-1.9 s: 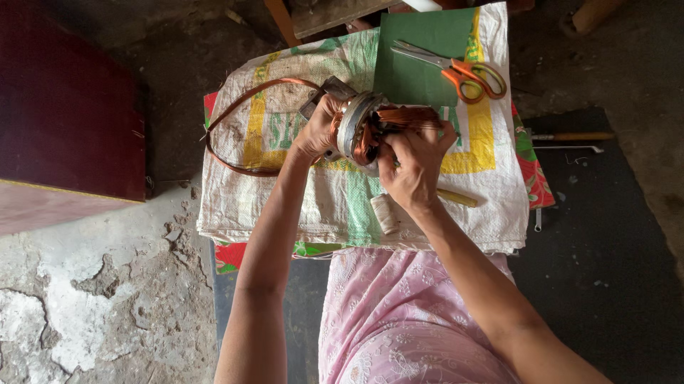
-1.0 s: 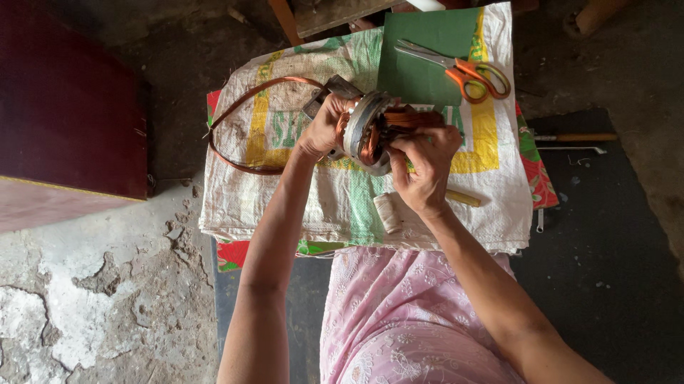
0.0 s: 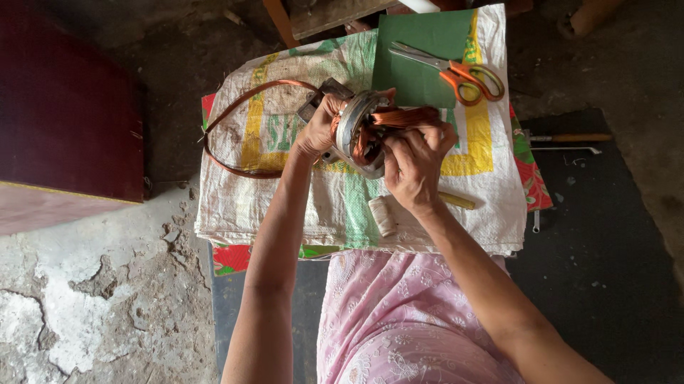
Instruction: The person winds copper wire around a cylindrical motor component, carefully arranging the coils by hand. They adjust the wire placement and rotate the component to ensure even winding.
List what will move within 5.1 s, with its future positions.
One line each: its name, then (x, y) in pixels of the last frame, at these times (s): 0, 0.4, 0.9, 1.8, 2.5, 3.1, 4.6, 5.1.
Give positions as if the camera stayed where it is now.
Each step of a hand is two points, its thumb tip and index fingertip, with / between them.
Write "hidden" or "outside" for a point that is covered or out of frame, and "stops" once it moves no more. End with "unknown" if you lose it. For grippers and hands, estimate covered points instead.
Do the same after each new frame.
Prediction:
left hand: (342, 132)/(371, 117) (364, 132)/(365, 128) (364, 124)/(361, 130) (361, 126)/(362, 129) (364, 128)/(362, 130) (360, 129)/(359, 133) (365, 125)/(364, 130) (362, 121)/(363, 129)

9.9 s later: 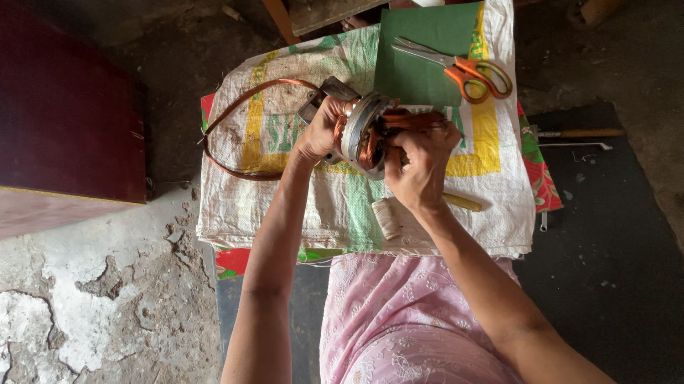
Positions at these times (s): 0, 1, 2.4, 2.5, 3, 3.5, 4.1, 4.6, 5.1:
left hand: (365, 133)/(364, 131) (362, 125)/(357, 123) (347, 121)/(349, 135) (348, 126)/(352, 136) (350, 124)/(355, 131) (346, 121)/(353, 132) (337, 139)/(371, 118) (359, 133)/(358, 132) (359, 130)/(353, 133)
right hand: (391, 146)/(396, 142) (397, 160)/(398, 156) (390, 125)/(409, 83) (403, 114)/(403, 70) (400, 107)/(374, 73) (387, 156)/(391, 143) (384, 155)/(386, 141) (391, 150)/(395, 144) (401, 150)/(400, 124)

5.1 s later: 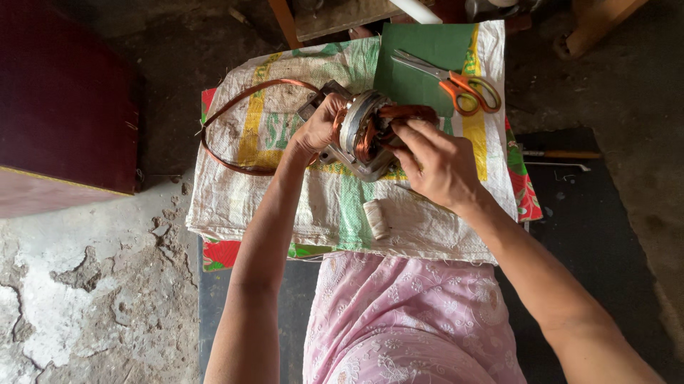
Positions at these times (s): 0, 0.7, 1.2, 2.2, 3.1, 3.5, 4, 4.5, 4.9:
left hand: (359, 131)/(353, 133) (362, 130)/(358, 132) (361, 127)/(368, 131) stops
right hand: (399, 151)/(399, 125) (386, 148)/(388, 142) stops

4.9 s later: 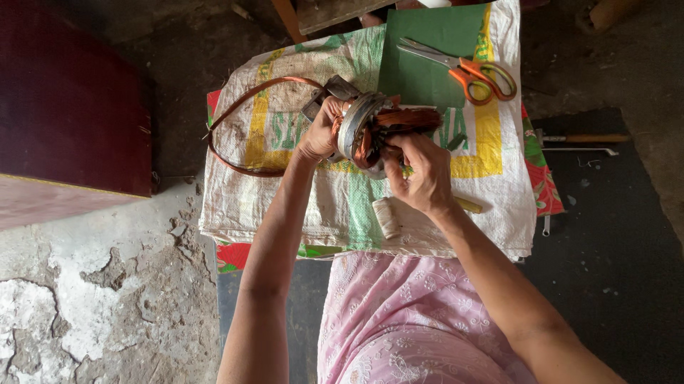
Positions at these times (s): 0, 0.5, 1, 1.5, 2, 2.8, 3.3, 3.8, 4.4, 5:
small green insulation paper strip: (456, 142) (456, 142) (456, 142) (456, 142) (461, 140) (466, 138) (452, 152) (440, 156) (438, 156) (382, 146)
left hand: (359, 131)/(364, 126) (358, 116)/(360, 129) (353, 125)/(361, 123) (338, 119)/(352, 117) (340, 123)/(349, 118) (346, 134)/(354, 126) stops
right hand: (389, 154)/(392, 143) (395, 148)/(394, 142) (391, 149)/(387, 141) (383, 148)/(382, 140) (430, 155)/(427, 147) (467, 135)/(464, 127) (456, 147)/(459, 145) (445, 152)/(439, 154) (440, 157)/(429, 152) (392, 160)/(390, 146)

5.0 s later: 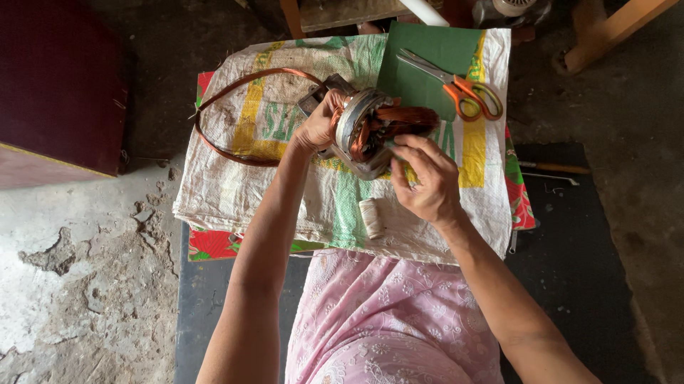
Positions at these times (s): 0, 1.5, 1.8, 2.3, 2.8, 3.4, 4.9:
right hand: (396, 161)/(397, 147) (398, 143)/(413, 143) (396, 138)/(409, 139) (395, 138)/(407, 141) (388, 147)/(398, 140) (389, 146)/(397, 139) (392, 148)/(392, 142)

